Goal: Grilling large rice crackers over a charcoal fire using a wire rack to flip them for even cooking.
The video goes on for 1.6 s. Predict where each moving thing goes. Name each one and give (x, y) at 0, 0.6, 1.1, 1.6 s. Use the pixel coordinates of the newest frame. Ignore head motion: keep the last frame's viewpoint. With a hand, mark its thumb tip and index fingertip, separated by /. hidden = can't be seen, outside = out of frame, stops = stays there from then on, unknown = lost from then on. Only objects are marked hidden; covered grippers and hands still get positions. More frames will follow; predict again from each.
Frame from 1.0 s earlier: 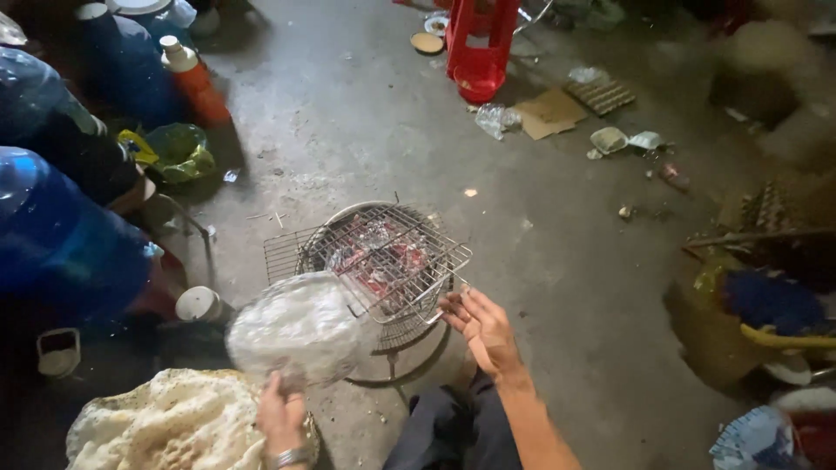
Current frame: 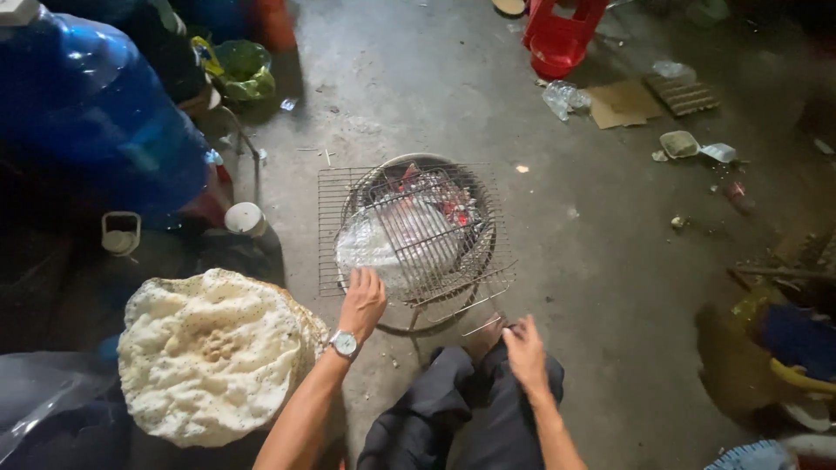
left hand: (375, 287)/(373, 277) (375, 276)/(373, 267) (334, 292)/(317, 289) (348, 302)/(321, 301)
right hand: (507, 333)/(528, 318) (523, 348)/(535, 334) (518, 350)/(526, 345) (516, 352)/(524, 348)

